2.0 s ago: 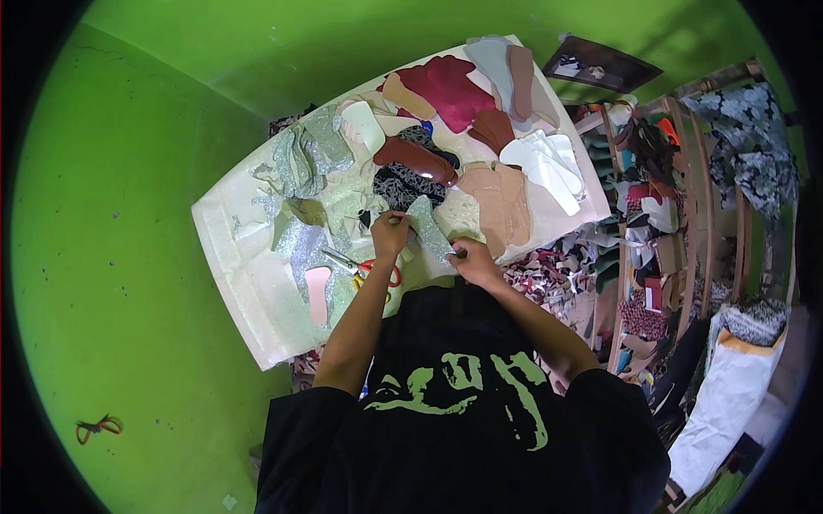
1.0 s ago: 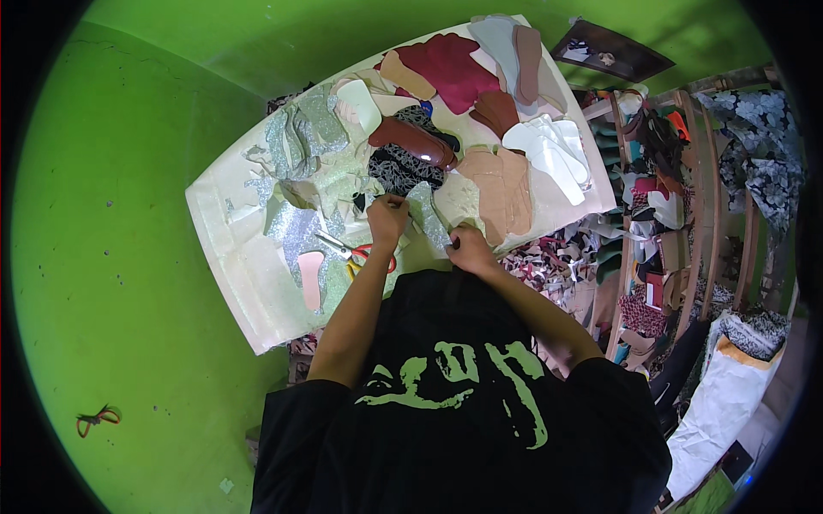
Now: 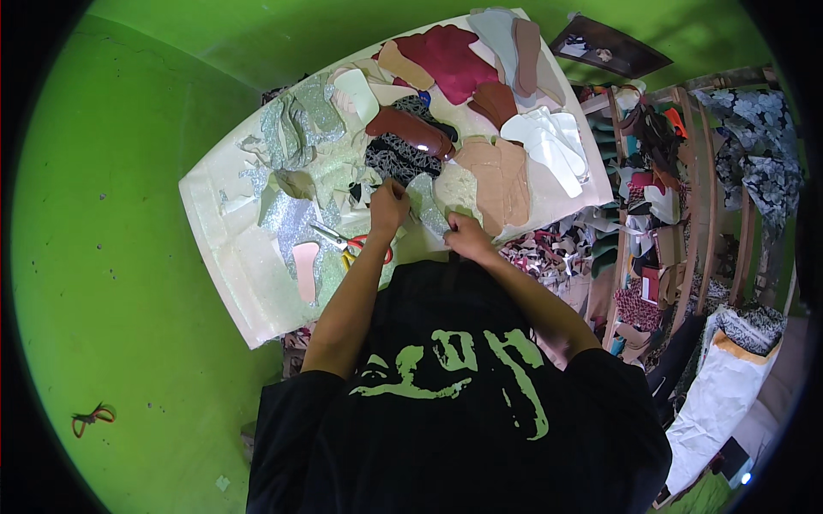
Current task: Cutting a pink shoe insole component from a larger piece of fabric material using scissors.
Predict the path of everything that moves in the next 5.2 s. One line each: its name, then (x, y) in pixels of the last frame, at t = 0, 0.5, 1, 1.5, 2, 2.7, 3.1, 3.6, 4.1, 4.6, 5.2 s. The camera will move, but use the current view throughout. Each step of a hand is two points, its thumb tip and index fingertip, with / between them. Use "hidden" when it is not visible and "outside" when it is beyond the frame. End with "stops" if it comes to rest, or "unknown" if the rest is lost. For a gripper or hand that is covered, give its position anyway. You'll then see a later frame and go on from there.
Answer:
silver glitter insole-shaped cutout: (428, 208) (433, 210) (444, 188) (452, 201) stops
pink insole template: (305, 269) (305, 269) (305, 269) (305, 269) (301, 259) (319, 276) (317, 272) (321, 272) (306, 268) (322, 279) (334, 283)
large silver glitter fabric sheet: (289, 215) (289, 215) (289, 215) (289, 215) (289, 215) (303, 217) (298, 220) (293, 214) (287, 230) (282, 245) (278, 233)
left hand: (403, 194)/(402, 190) (412, 195)/(413, 187) (421, 179)/(421, 171) (432, 195)/(431, 178) (312, 255)/(300, 246) (308, 266)/(302, 254) (292, 228)/(297, 216) (251, 217)/(261, 212) (263, 252)/(260, 252) (260, 263)/(257, 262) (247, 241)/(237, 239)
right hand: (447, 237)/(451, 232) (437, 244)/(437, 227) (447, 218)/(454, 217) (471, 222)/(478, 212) (389, 249)/(387, 242) (332, 273)/(319, 245) (338, 283)/(323, 249) (338, 291)/(320, 253) (323, 276)/(304, 250) (347, 280)/(319, 264) (350, 287)/(339, 269)

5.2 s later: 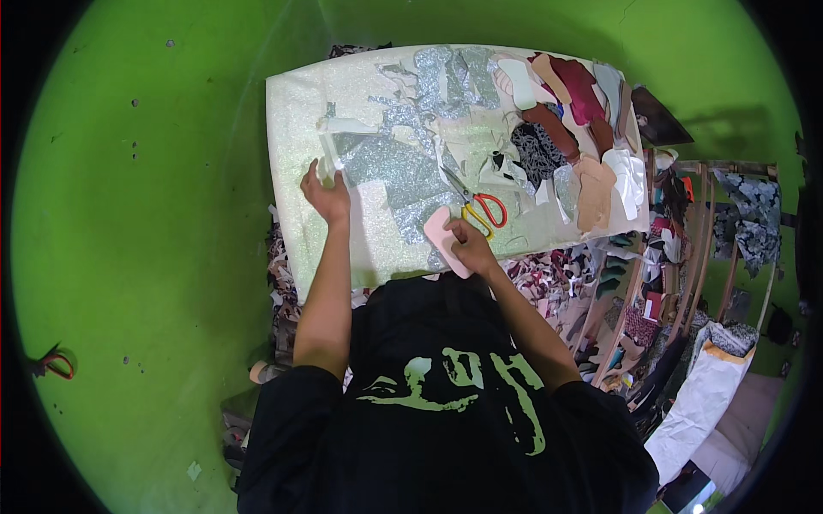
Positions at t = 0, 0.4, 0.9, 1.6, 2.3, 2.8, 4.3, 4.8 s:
pink insole template: (445, 240) (418, 209) (416, 207) (405, 211) stops
left hand: (339, 172)/(326, 166) (389, 222)/(383, 212) (403, 216)/(394, 208) (396, 218)/(383, 209) (401, 221)/(382, 191) (404, 217)/(394, 190) (413, 219)/(391, 181) (413, 220)/(393, 180)
right hand: (453, 250)/(445, 230) (427, 217)/(430, 204) (423, 216)/(428, 206) (412, 220)/(412, 207) (420, 218)/(419, 205) (483, 228)/(478, 207) (486, 235)/(484, 213) (486, 235)/(484, 214)

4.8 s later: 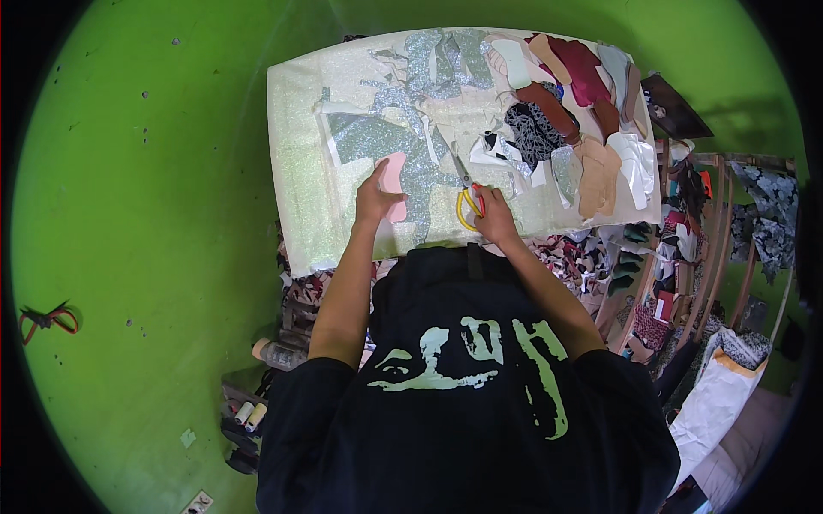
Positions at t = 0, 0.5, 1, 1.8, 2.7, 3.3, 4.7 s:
scissors with red and yellow handles: (465, 184) (468, 185) (462, 214) (439, 238) (436, 254) (426, 250) (423, 244)
left hand: (406, 200)/(386, 160) (409, 200)/(386, 162) (408, 198)/(372, 170) (388, 185)/(375, 178) (390, 186)/(374, 170) (392, 189)/(390, 176) (410, 211)/(399, 181)
right hand: (481, 217)/(479, 195) (482, 218)/(479, 195) (471, 248)/(465, 218) (452, 244)/(444, 256) (454, 255)/(443, 278) (438, 248)/(429, 273) (433, 242)/(426, 263)

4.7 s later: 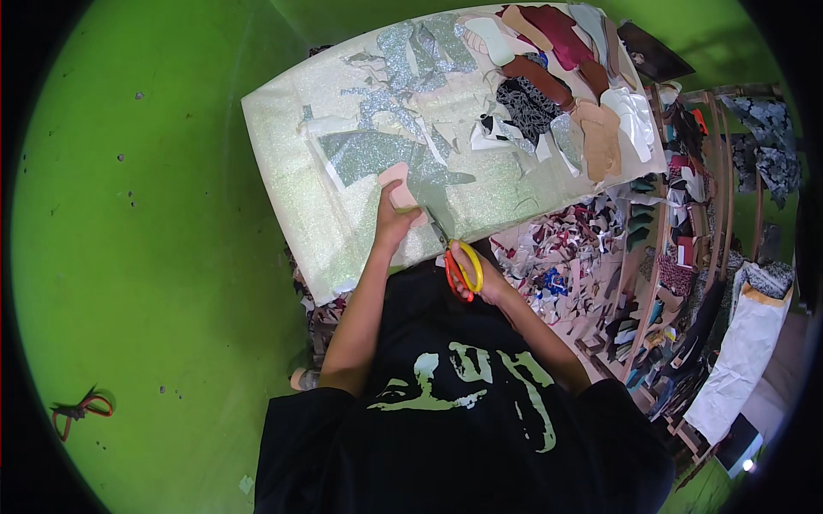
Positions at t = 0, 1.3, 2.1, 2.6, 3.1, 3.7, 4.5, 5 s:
pink insole template: (403, 194) (400, 202) (402, 206) (403, 207) (405, 211) (404, 215) (391, 167) (386, 173)
scissors with red and yellow handles: (446, 245) (429, 232) (424, 224) (424, 219) (426, 215) (434, 201) (481, 185) (484, 186)
large silver glitter fabric sheet: (383, 154) (379, 164) (382, 169) (378, 170) (380, 171) (386, 170) (430, 151) (434, 142)
left hand: (422, 212)/(403, 184) (417, 218)/(399, 190) (416, 222)/(401, 194) (417, 223)/(402, 196) (418, 228)/(405, 198) (414, 240)/(408, 200) (395, 192)/(385, 171) (433, 169)/(419, 165)
right hand: (456, 241)/(451, 263) (430, 237)/(434, 253) (427, 222)/(425, 243) (430, 216)/(423, 240) (433, 208)/(424, 232) (445, 200)/(442, 222) (481, 199)/(487, 204) (493, 199)/(492, 203)

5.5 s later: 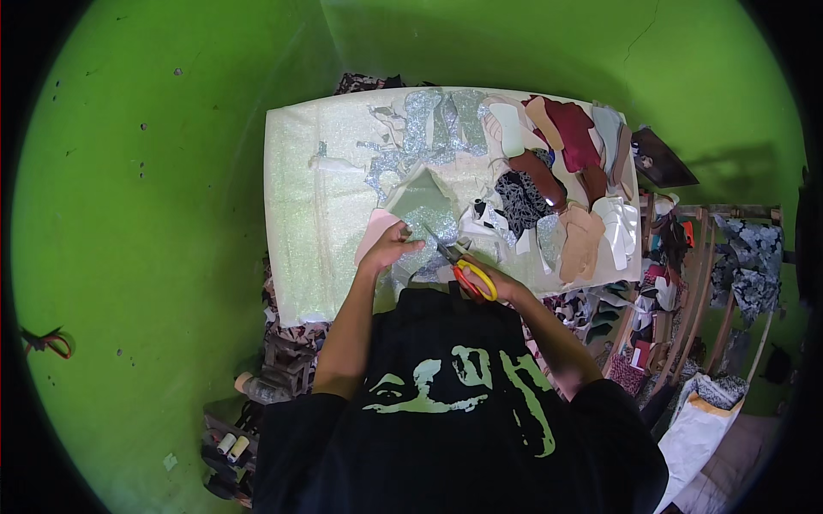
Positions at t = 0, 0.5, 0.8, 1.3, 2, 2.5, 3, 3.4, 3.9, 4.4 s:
pink insole template: (373, 234) (373, 234) (373, 234) (375, 228) (378, 220) (382, 225) (370, 229) (393, 229) (421, 230) (419, 230)
scissors with red and yellow handles: (454, 258) (455, 248) (457, 239) (451, 240) (464, 230) (491, 255) stops
large silver glitter fabric sheet: (423, 215) (434, 215) (440, 210) (442, 212) (448, 192) stops
small silver glitter fabric strip: hidden hidden hidden hidden (406, 233) (429, 233) stops
left hand: (424, 246)/(416, 235) (427, 248)/(425, 224) (419, 235)/(414, 210) (422, 240)/(412, 218) (394, 220)/(398, 215) (383, 243)/(365, 219) (368, 243)/(354, 226) (389, 231)/(388, 232) (420, 233)/(401, 200) (405, 214)/(402, 200)
right hand: (461, 268)/(457, 270) (462, 267)/(461, 270) (462, 263)/(461, 267) (459, 261)/(454, 265) (462, 254)/(471, 236) (434, 236)/(433, 231) (436, 236)/(437, 229) (433, 235)/(435, 228) (434, 231)/(428, 226) (422, 252)/(422, 219)

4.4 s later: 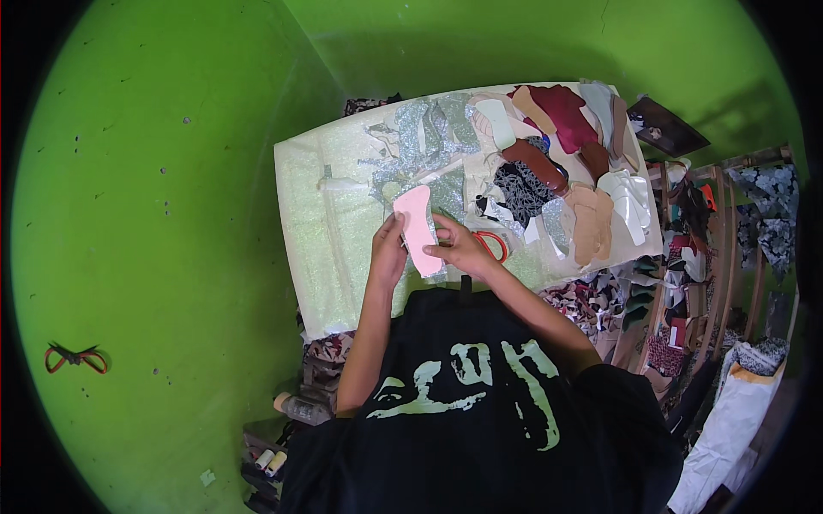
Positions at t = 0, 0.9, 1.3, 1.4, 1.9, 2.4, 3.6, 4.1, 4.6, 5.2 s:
pink insole template: (419, 230) (418, 236) (418, 236) (417, 236) (419, 236) (416, 237) (415, 230) (419, 222) (408, 211) (395, 216)
small silver glitter fabric strip: (431, 233) (427, 235) (427, 232) (426, 232) (423, 230) (424, 232) (425, 228) (428, 220) (417, 208) (395, 202)
left hand: (404, 217)/(403, 206) (403, 208)/(418, 198) (404, 207)/(416, 195) (404, 207)/(415, 196) (411, 204)/(402, 194) (408, 200)/(400, 193) (405, 204)/(413, 199) (410, 205)/(418, 209) (423, 215)/(423, 221) (418, 212)/(419, 209)
right hand: (425, 251)/(422, 221) (429, 268)/(423, 229) (431, 264)/(426, 233) (431, 265)/(427, 235) (432, 262)/(431, 231) (430, 265)/(429, 234) (427, 261)/(425, 238) (430, 255)/(427, 230) (432, 252)/(433, 246) (459, 223)/(459, 226)

